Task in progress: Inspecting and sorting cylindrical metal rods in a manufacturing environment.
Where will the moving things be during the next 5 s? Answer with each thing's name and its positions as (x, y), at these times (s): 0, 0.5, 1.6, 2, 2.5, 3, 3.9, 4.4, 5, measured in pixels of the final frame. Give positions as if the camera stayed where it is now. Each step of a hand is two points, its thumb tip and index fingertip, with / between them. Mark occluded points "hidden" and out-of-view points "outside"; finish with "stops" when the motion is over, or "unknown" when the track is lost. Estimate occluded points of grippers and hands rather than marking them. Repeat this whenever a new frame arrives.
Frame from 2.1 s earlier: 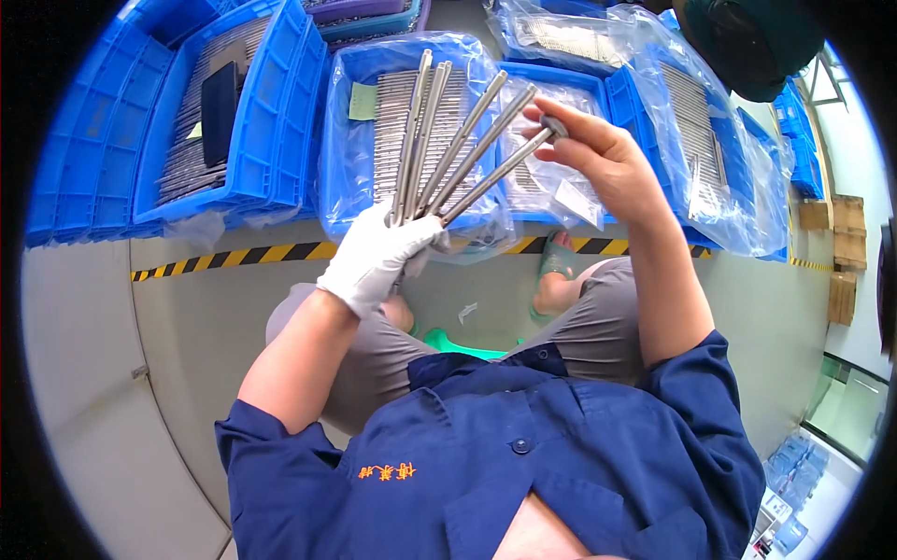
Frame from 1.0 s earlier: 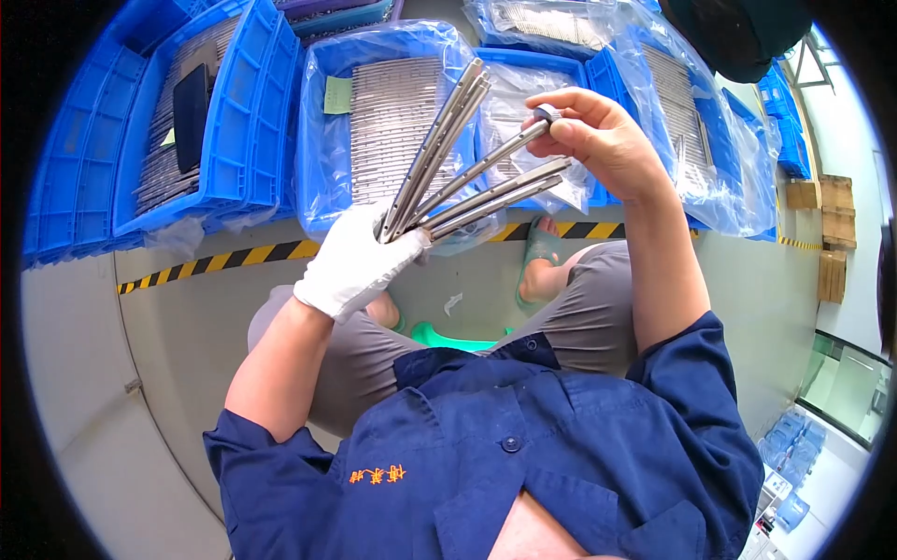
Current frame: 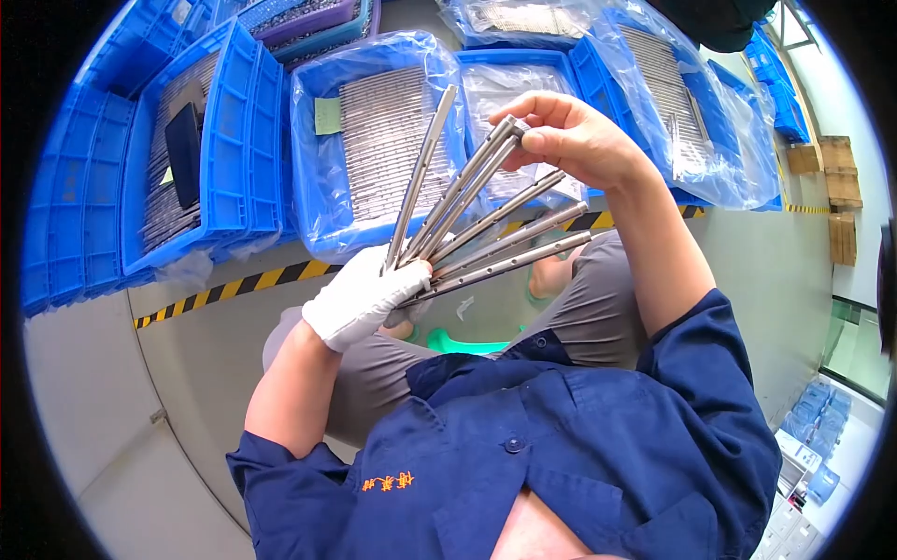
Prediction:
round metal ring gauge: (519, 129) (540, 110) (528, 128) (558, 97) (629, 92) (613, 106) (558, 125) (621, 186) (743, 186)
bundle of steel rods: (462, 210) (468, 217) (502, 252) (499, 240) (358, 121) (396, 128) hidden hidden hidden
left hand: (430, 268)/(430, 283) (438, 273)/(434, 286) (464, 300)/(463, 290) (459, 291)/(456, 274) (330, 133)/(338, 120) (374, 137)/(386, 116) (354, 132)/(340, 139) (511, 65)/(506, 44) (662, 133)/(655, 127)
right hand: (527, 139)/(496, 120) (534, 131)/(511, 109) (549, 133)/(504, 113) (566, 107)/(542, 86) (636, 94)/(613, 70) (621, 104)/(605, 88) (562, 150)/(549, 113) (625, 202)/(609, 167) (753, 195)/(737, 165)

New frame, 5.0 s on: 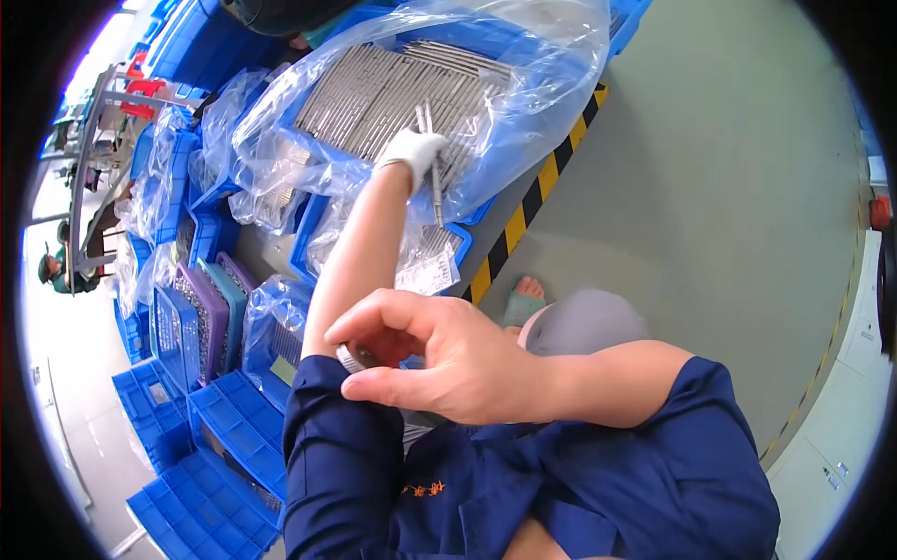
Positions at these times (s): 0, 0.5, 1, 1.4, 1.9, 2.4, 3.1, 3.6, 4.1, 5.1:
round metal ring gauge: (356, 361) (441, 300) (466, 284) (462, 289) (471, 261) (470, 262) (475, 262) (443, 301) (373, 346) hidden
bundle of steel rods: (457, 60) (465, 63) (465, 63) (460, 60) (467, 65) (464, 66) (467, 64) (410, 57) (316, 59) (311, 481)
left hand: (435, 137)/(427, 136) (456, 55)/(461, 54) (463, 55)/(460, 57) (448, 66)/(434, 38) (450, 71)/(433, 41) (447, 74)/(429, 52) (439, 75)/(438, 61) (443, 52)/(437, 50) (321, 91)/(309, 80) (374, 529)/(358, 495)
right hand: (351, 396)/(330, 343) (439, 333)/(408, 285) (469, 304)/(441, 274) (465, 314)/(432, 277) (469, 275)/(444, 256) (470, 276)/(444, 259) (474, 275)/(446, 259) (443, 322)/(411, 293) (368, 361)/(357, 351) (286, 431)/(282, 438)

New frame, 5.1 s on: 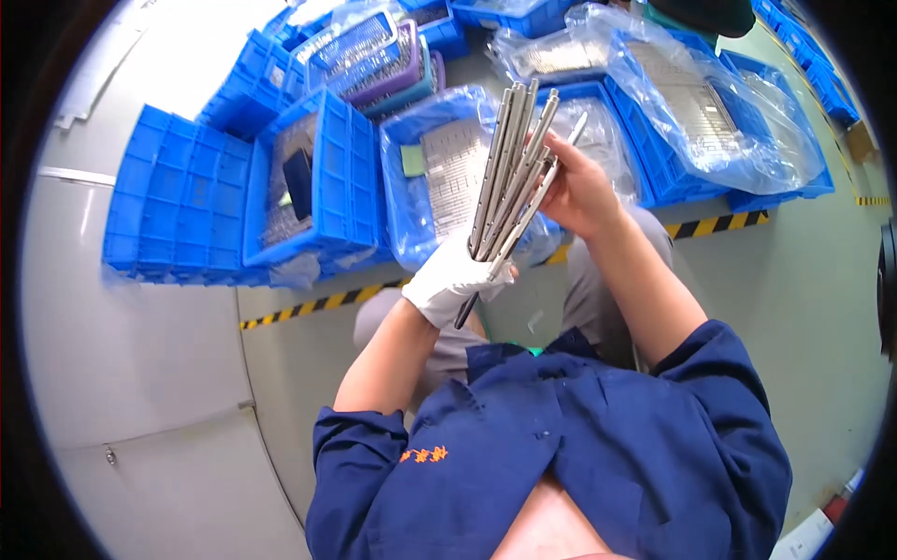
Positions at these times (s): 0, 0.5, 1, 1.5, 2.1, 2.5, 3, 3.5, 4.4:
bundle of steel rods: (510, 179) (508, 260) (519, 265) (519, 316) (459, 179) (464, 161) (461, 154) (474, 165) (473, 169)
left hand: (518, 270)/(512, 240) (529, 316)/(529, 288) (541, 324)/(544, 316) (545, 386)/(556, 370) (476, 229)/(479, 236) (471, 207)/(479, 209) (464, 191)/(475, 200) (471, 212)/(479, 223) (464, 206)/(480, 212)
right hand: (549, 130)/(528, 133) (526, 221)/(507, 254) (492, 259)/(491, 256) (499, 359)/(499, 350) (451, 182)/(457, 186) (468, 159)/(465, 167) (486, 171)/(479, 154) (564, 75)/(554, 84) (500, 108)/(491, 123)

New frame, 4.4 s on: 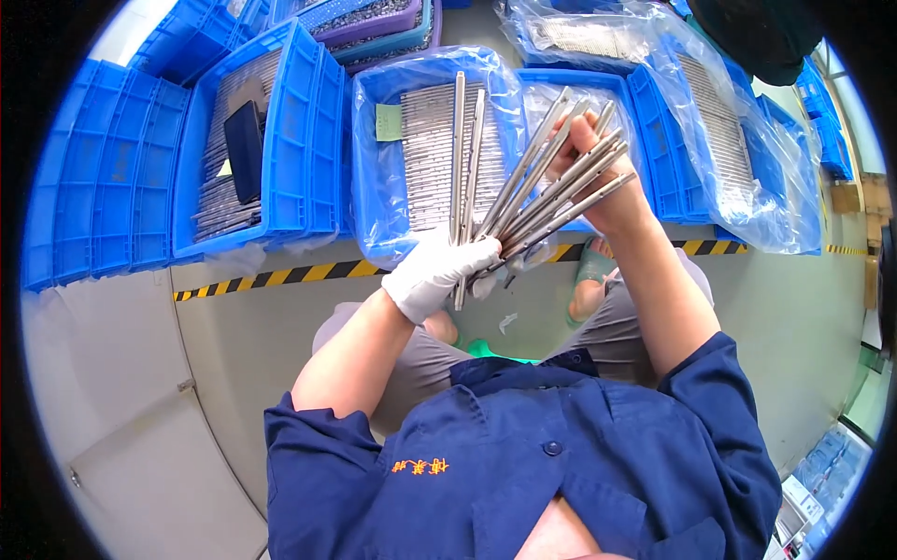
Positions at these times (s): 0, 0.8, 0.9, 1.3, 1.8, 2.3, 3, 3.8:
bundle of steel rods: (519, 189) (578, 259) (580, 262) (595, 349) (477, 225) (476, 230) (546, 377) (543, 282)
left hand: (505, 245)/(510, 243) (512, 330)/(558, 320) (512, 333)/(555, 325) (536, 378)/(569, 347) (482, 224)/(523, 262) (515, 258)/(530, 254) (555, 436)/(574, 404) (542, 357)/(553, 324)
right hand: (579, 116)/(554, 128) (569, 130)/(505, 125) (579, 132)/(515, 129) (728, 74)/(689, 77) (483, 309)/(483, 294) (515, 365)/(490, 327) (540, 423)/(516, 386) (516, 279)/(510, 278)

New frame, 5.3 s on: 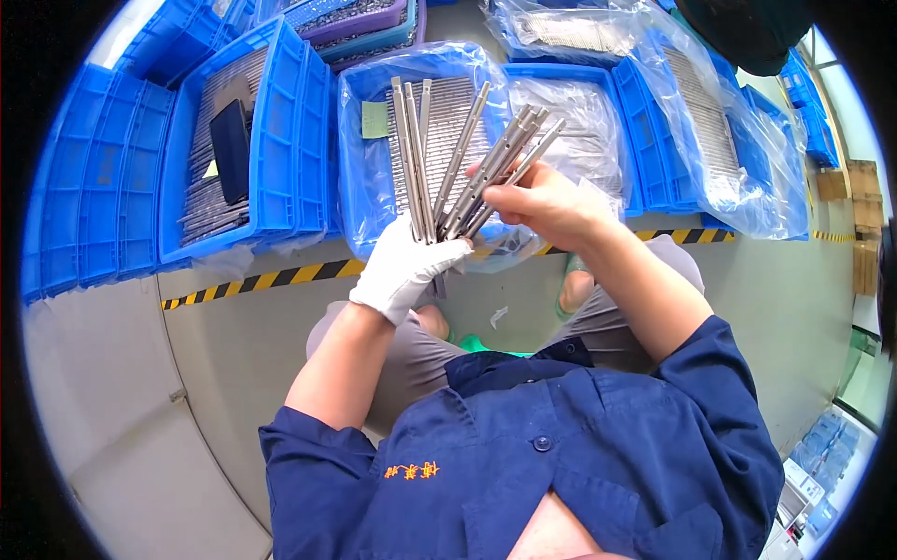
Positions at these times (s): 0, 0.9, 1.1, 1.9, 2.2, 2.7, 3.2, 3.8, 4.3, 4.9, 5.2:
round metal ring gauge: hidden (515, 174) (549, 134) (566, 113) (546, 129) (610, 120) (584, 154) (571, 150) (573, 152) (569, 165) (569, 165)
bundle of steel rods: (460, 175) (436, 160) (434, 165) (445, 166) (437, 171) (453, 178) (465, 186) (475, 193) (478, 191) (480, 203) (482, 202)
left hand: (469, 242)/(464, 220) (450, 234)/(446, 223) (439, 239)/(440, 229) (452, 242)/(447, 236) (447, 245)/(442, 235) (450, 259)/(445, 250) (456, 262)/(449, 250) (459, 268)/(455, 254) (460, 268)/(455, 254) (465, 274)/(464, 252) (470, 275)/(466, 253)
right hand: (487, 194)/(472, 178) (512, 157)/(496, 170) (545, 144)/(524, 128) (565, 118)/(548, 86) (550, 141)/(530, 104) (596, 131)/(571, 106) (583, 179)/(566, 138) (572, 166)/(554, 138) (567, 169)/(552, 140) (571, 185)/(554, 148) (566, 184)/(551, 150)

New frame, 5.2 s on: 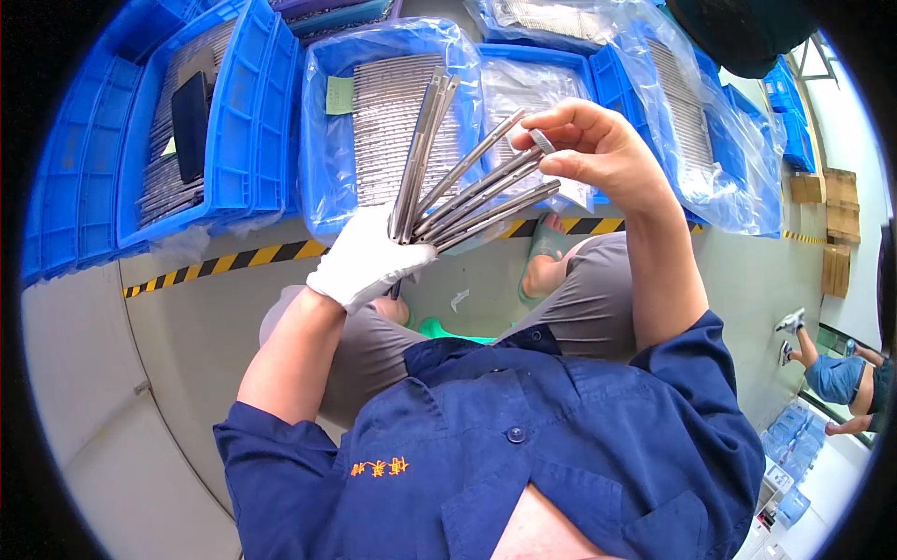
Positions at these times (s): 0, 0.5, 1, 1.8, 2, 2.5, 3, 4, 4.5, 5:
round metal ring gauge: (542, 143) (519, 157) (548, 128) (532, 141) (566, 128) (542, 137) (552, 135) (541, 141) (532, 160) (503, 140)
bundle of steel rods: (446, 179) (448, 183) (461, 192) (459, 196) (453, 201) (472, 214) (479, 222) (509, 270) (506, 271) (414, 189)
left hand: (431, 257)/(427, 234) (432, 250)/(429, 226) (433, 257)/(432, 235) (437, 235)/(439, 233) (432, 243)/(434, 231) (441, 259)/(448, 248) (454, 272)/(453, 253) (473, 306)/(478, 279) (476, 305)/(483, 281) (447, 222)/(456, 217)
right hand: (539, 162)/(524, 126) (524, 179)/(509, 140) (546, 147)/(529, 117) (530, 147)/(519, 142) (560, 130)/(548, 123) (545, 155)/(525, 130) (556, 152)/(532, 125) (546, 161)/(520, 134) (544, 177)/(521, 147) (508, 156)/(492, 130)

